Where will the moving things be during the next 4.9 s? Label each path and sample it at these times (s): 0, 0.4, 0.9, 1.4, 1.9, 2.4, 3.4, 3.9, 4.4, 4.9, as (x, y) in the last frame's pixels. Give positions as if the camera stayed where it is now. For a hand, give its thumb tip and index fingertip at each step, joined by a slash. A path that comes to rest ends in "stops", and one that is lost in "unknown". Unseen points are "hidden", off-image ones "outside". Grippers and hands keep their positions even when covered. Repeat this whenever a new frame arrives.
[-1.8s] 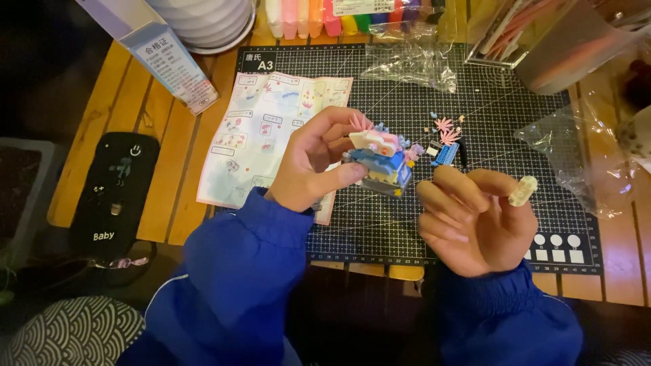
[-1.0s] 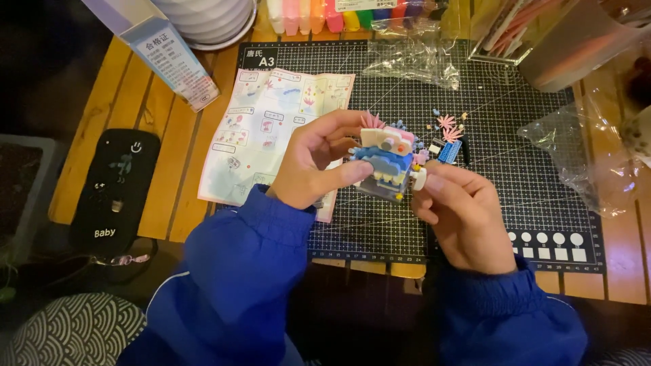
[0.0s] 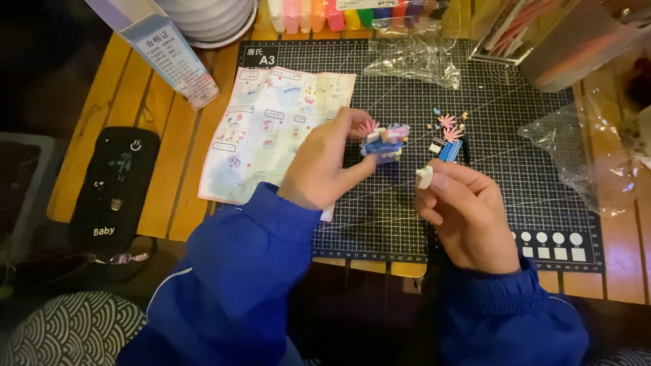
blue, pink and white mini-brick model: (384, 143) (382, 138) (382, 138) (382, 138) (382, 138) (382, 138) (382, 138) (385, 143) (396, 147) (400, 168)
small white brick piece: (424, 178) (418, 178) (406, 175) (413, 175) (412, 176) (419, 183) (416, 176) (431, 154) (442, 153) (463, 157)
illustrated instruction sheet: (276, 137) (276, 137) (276, 137) (276, 137) (276, 137) (276, 137) (276, 137) (280, 134) (286, 130) (288, 132)
left hand: (377, 155)/(371, 125) (387, 170)/(394, 141) (394, 169)/(398, 167) (400, 173)/(399, 166) (400, 173)/(401, 170) (405, 183)/(411, 173) (403, 183)/(408, 174) (380, 158)/(378, 106) (392, 167)/(385, 129) (398, 191)/(389, 154)
right hand: (427, 175)/(420, 192) (425, 179)/(415, 178) (417, 180)/(405, 176) (413, 184)/(408, 193) (407, 189)/(412, 182) (407, 185)/(423, 183) (417, 183)/(421, 182) (431, 161)/(434, 156) (449, 163)/(441, 154) (468, 164)/(454, 171)

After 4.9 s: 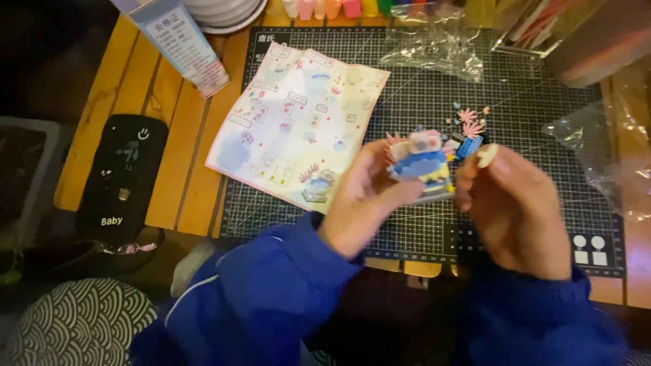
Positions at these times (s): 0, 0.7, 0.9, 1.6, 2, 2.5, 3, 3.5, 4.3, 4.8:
blue, pink and white mini-brick model: (420, 166) (422, 179) (419, 176) (393, 160) (398, 160) (399, 163) (390, 164) stops
small white brick piece: (487, 156) (487, 156) (485, 157) (445, 168) (440, 166) (434, 165) (421, 168) stops
left hand: (415, 190)/(405, 150) (422, 201)/(413, 167) (415, 194)/(409, 164) (405, 177)/(387, 145) (409, 178)/(388, 150) (414, 180)/(395, 154) (402, 179)/(384, 131) (400, 179)/(383, 130) (401, 175)/(386, 146) (400, 176)/(385, 145)
right hand: (492, 163)/(477, 170) (488, 161)/(477, 168) (489, 162)/(480, 170) (450, 174)/(451, 169) (444, 170)/(445, 167) (438, 168)/(440, 164) (425, 173)/(428, 166) (423, 170)/(425, 165) (424, 171)/(427, 163) (421, 173)/(422, 168)

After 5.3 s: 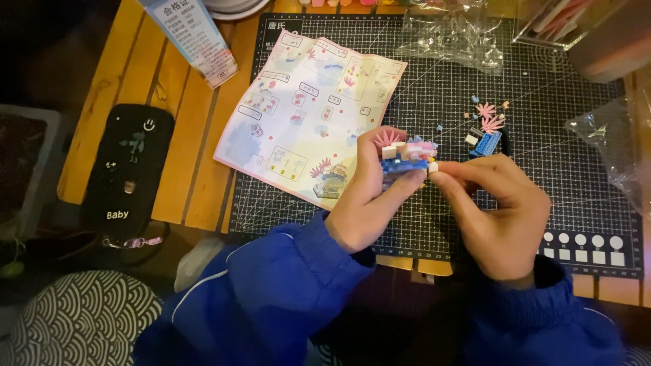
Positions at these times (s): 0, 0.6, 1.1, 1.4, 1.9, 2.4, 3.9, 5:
blue, pink and white mini-brick model: (406, 159) (409, 157) (426, 162) (436, 163) (432, 163) (429, 162) (425, 160) (416, 159)
small white brick piece: (432, 168) (439, 164) (461, 169) (479, 171) (472, 172) (468, 172) (472, 169) (446, 164)
left hand: (417, 173)/(402, 140) (420, 171)/(402, 143) (436, 177)/(415, 147) (444, 179)/(425, 147) (440, 180)/(423, 144) (437, 178)/(421, 144) (433, 179)/(420, 139) (426, 163)/(412, 136)
right hand: (436, 173)/(441, 165) (441, 168)/(444, 164) (459, 175)/(464, 169) (477, 178)/(482, 171) (472, 179)/(473, 173) (467, 180)/(472, 170) (473, 178)/(474, 170) (454, 168)/(449, 153)

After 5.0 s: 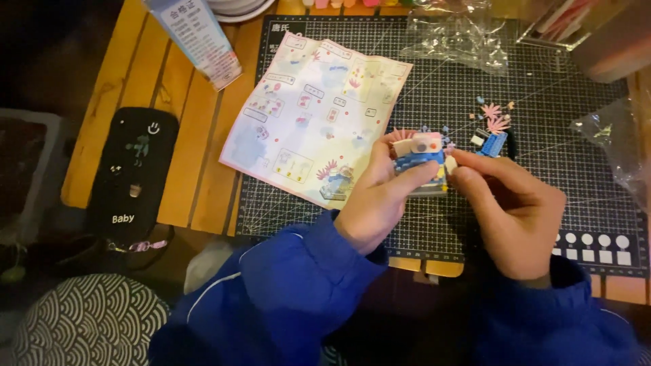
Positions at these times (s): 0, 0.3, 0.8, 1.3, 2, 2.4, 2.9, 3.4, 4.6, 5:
blue, pink and white mini-brick model: (420, 160) (419, 160) (422, 160) (429, 162) (426, 162) (425, 162) (422, 161) (417, 159) (444, 149) (448, 147)
left hand: (430, 164)/(415, 137) (431, 164)/(415, 136) (432, 167)/(418, 139) (437, 171)/(425, 144) (436, 169)/(422, 141) (437, 166)/(423, 143) (433, 164)/(418, 140) (371, 127)/(407, 131) (426, 159)/(415, 121) (432, 169)/(431, 116)
right hand: (459, 169)/(454, 154) (457, 168)/(456, 153) (453, 167)/(457, 156) (466, 171)/(465, 158) (461, 173)/(468, 157) (462, 172)/(466, 163) (475, 167)/(473, 159) (420, 186)/(444, 162) (447, 164)/(450, 162) (470, 156)/(474, 151)

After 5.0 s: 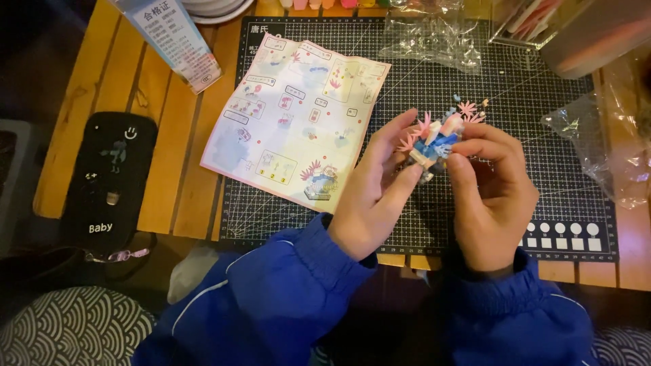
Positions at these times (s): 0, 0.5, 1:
left hand: (417, 167)/(415, 115) (421, 166)/(413, 128) (419, 165)/(408, 131)

